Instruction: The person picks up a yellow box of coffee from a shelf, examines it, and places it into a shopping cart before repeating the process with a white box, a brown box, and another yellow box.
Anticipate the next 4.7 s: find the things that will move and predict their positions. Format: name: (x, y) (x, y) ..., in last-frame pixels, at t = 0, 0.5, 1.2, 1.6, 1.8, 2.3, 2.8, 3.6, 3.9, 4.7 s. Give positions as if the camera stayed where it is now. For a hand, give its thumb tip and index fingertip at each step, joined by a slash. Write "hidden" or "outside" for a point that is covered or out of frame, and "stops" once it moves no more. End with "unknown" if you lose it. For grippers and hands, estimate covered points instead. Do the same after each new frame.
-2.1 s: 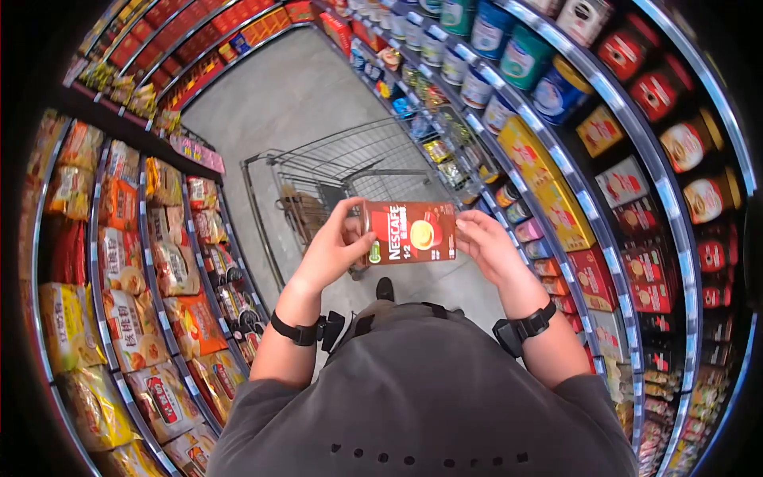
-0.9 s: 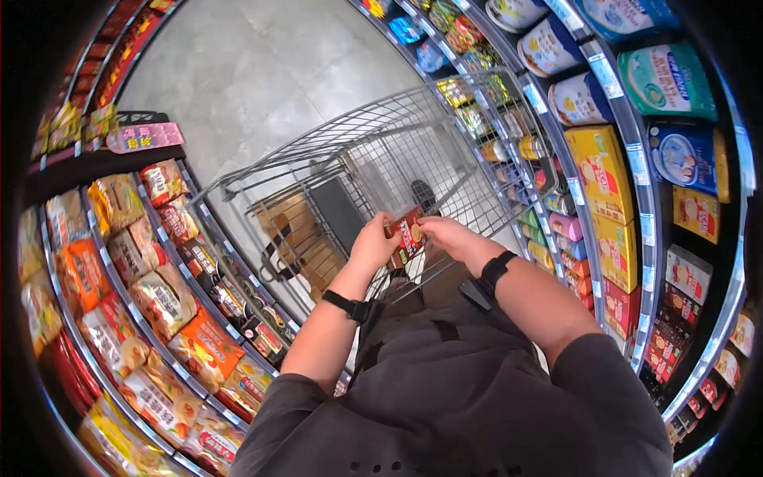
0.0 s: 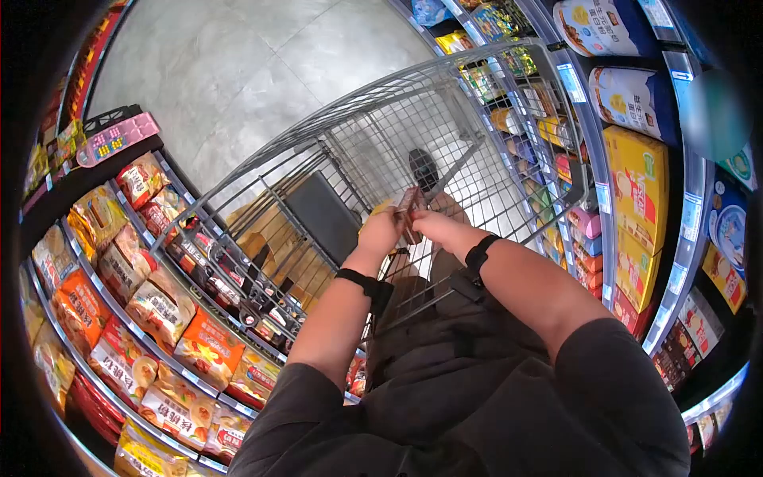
brown Nescafe coffee box: (410, 212) (408, 220) (409, 230) stops
brown Nescafe coffee box: (662, 385) (662, 385) (662, 385) (662, 385) (662, 385) (662, 385) (662, 385) (663, 388) (663, 382) (615, 418)
left hand: (402, 224)/(394, 208) (357, 272)/(354, 261) (312, 351)/(308, 333) (339, 353)/(339, 337) (377, 368)/(382, 352) (517, 381)/(529, 366) (587, 399)/(597, 388) (666, 390)/(675, 380) (663, 386)/(670, 375) (609, 444)/(624, 440)
right hand: (411, 226)/(406, 224) (396, 215)/(408, 195) (440, 245)/(439, 231) (537, 359)/(535, 347) (543, 373)/(543, 362) (544, 403)/(546, 392) (566, 410)/(569, 403) (645, 421)/(661, 414) (648, 412)/(664, 407) (604, 420)/(617, 410)

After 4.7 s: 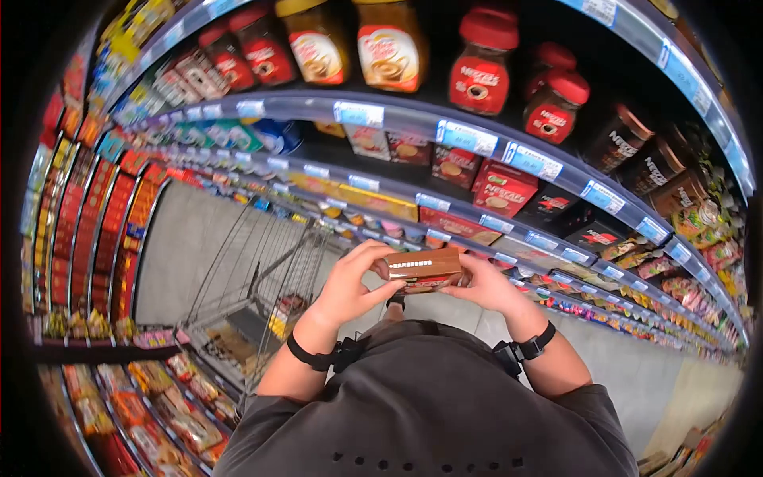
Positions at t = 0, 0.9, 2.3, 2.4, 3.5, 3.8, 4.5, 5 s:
brown Nescafe coffee box: (422, 267) (258, 366) (270, 289) (283, 291) (291, 297) stops
left hand: (400, 285)/(396, 252) (224, 376)/(217, 357) (262, 288)/(257, 287) (276, 290)/(272, 290) (249, 323)/(248, 319) (232, 351)/(230, 344) (249, 329)/(251, 320) (346, 297)/(350, 283)
right hand: (445, 290)/(443, 264) (273, 361)/(265, 348) (257, 287)/(260, 288) (270, 294)/(272, 295) (268, 269)/(273, 271) (285, 277)/(285, 277) (374, 329)/(375, 322) (484, 349)/(482, 340)

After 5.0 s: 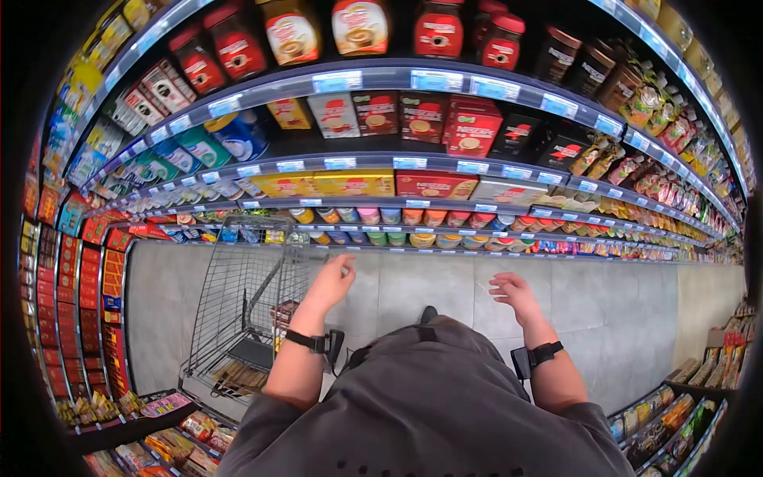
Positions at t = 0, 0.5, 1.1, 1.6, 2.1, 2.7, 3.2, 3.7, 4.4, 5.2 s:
brown Nescafe coffee box: (422, 119) (422, 119) (422, 119) (422, 119) (422, 119) (422, 119) (422, 119) (427, 120) (425, 141) (428, 267)
left hand: (353, 273)/(352, 259) (363, 124)/(362, 106) (353, 101)/(350, 82) (348, 93)/(349, 78) (348, 91)/(348, 76) (375, 91)/(374, 73) (380, 92)/(378, 77) (421, 112)/(424, 92) (408, 138)/(418, 115) (411, 257)/(401, 234)
right hand: (501, 283)/(495, 278) (519, 267)/(511, 259) (483, 258)/(478, 250) (467, 268)/(464, 261) (466, 281)/(463, 273) (491, 292)/(487, 284) (516, 290)/(510, 282) (510, 240)/(501, 226) (436, 147)/(434, 114) (437, 240)/(427, 228)

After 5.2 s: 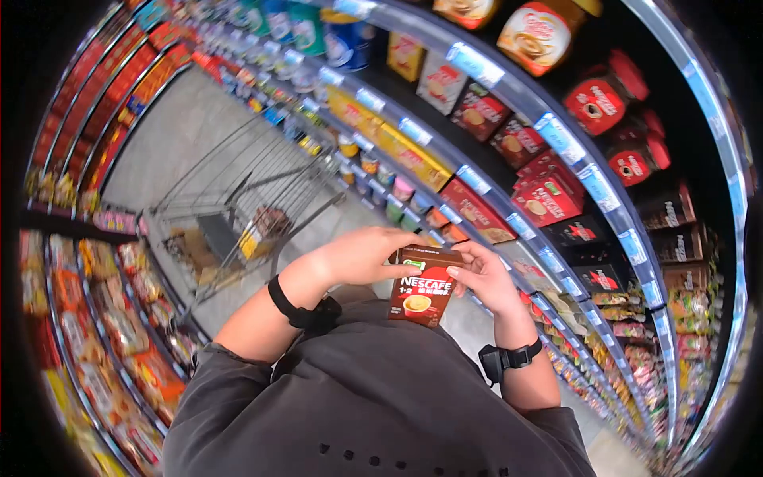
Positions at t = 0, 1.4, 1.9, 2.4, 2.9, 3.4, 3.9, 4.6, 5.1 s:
brown Nescafe coffee box: (422, 286) (198, 230) (258, 200) (279, 211) stops
left hand: (416, 271)/(424, 242) (183, 227)/(177, 216) (255, 197)/(250, 193) (269, 211)/(268, 209) (237, 223)/(239, 222) (201, 257)/(205, 254) (239, 241)/(243, 235) (509, 166)/(532, 145) (547, 148)/(564, 128)
right hand: (449, 271)/(449, 253) (192, 240)/(191, 224) (242, 195)/(249, 196) (274, 220)/(276, 224) (274, 187)/(278, 191) (315, 216)/(314, 212) (387, 296)/(388, 289) (484, 374)/(484, 363) (470, 369)/(472, 359)

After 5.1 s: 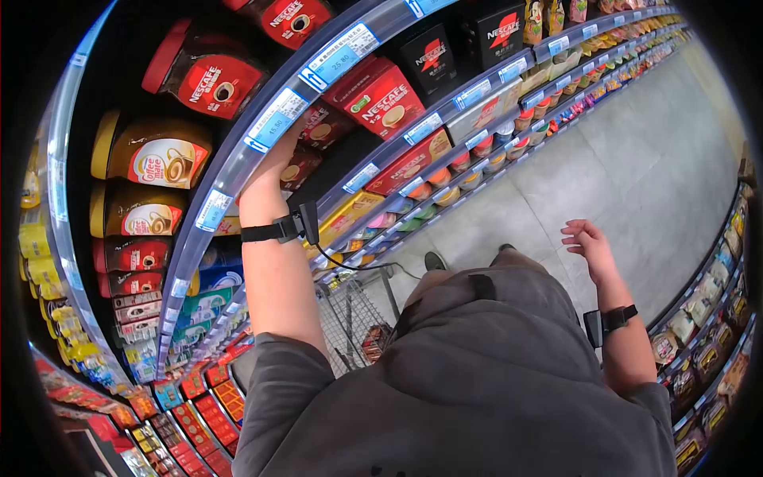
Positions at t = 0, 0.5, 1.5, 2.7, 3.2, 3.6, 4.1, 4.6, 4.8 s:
left hand: (307, 111)/(283, 88) (302, 113)/(284, 90) (306, 120)/(278, 93) (372, 389)/(357, 378) (380, 446)/(371, 442) (381, 452)/(376, 449) (363, 412)/(360, 408) (364, 353)/(368, 350) (363, 349)/(369, 346)
right hand: (578, 233)/(568, 224) (563, 238)/(554, 229) (573, 225)/(563, 216) (503, 205)/(493, 206) (393, 303)/(390, 301) (343, 370)/(344, 368) (323, 362)/(325, 363) (354, 349)/(356, 347) (368, 343)/(365, 348)

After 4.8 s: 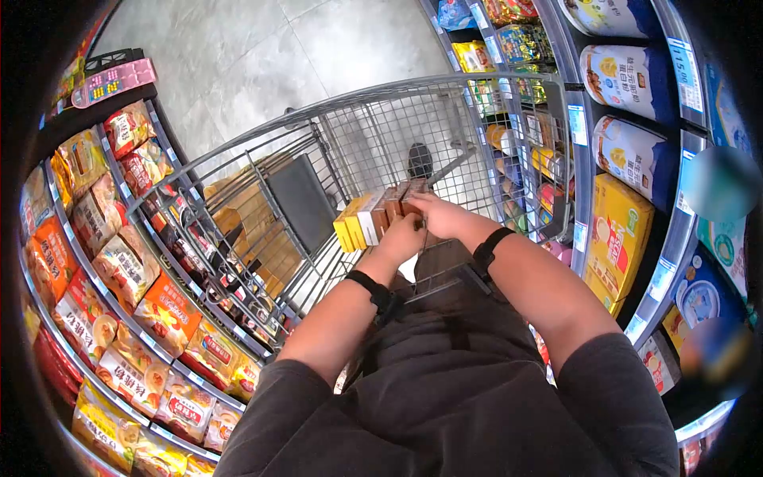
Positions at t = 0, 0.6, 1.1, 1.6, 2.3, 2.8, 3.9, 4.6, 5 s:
brown Nescafe coffee box: (412, 200) (419, 198) (434, 216) (361, 309) (446, 391) (514, 423) (604, 398) (607, 383) (605, 380)
left hand: (424, 229)/(418, 220) (441, 228)/(440, 214) (394, 247)/(392, 230) (328, 374)/(317, 341) (420, 444)/(428, 427) (501, 460)/(519, 450) (602, 420)/(616, 418) (611, 402)/(618, 392) (615, 392)/(626, 388)
right hand: (425, 222)/(407, 196) (438, 213)/(420, 201) (454, 217)/(438, 204) (385, 368)/(387, 335) (450, 454)/(460, 434) (495, 452)/(515, 434) (577, 435)/(600, 426) (587, 422)/(606, 416) (590, 421)/(606, 410)

